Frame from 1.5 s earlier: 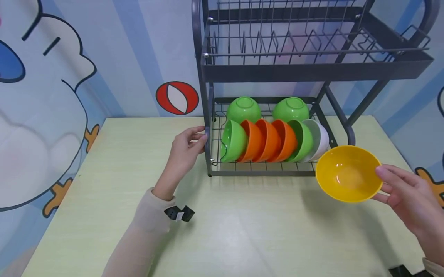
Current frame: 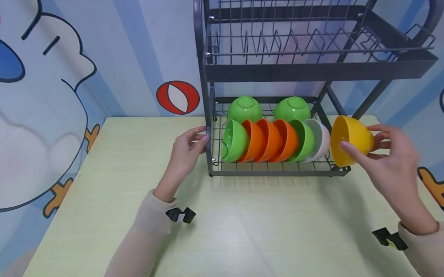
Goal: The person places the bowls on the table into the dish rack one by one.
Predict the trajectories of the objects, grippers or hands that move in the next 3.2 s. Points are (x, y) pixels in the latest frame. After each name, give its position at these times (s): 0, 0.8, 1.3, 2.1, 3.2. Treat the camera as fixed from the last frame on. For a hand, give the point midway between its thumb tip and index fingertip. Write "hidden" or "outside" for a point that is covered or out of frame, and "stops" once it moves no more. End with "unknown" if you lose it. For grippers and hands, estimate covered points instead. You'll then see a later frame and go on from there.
yellow bowl: (351, 141) (337, 139) (336, 141) (331, 140) hidden
right hand: (344, 138) (326, 136) stops

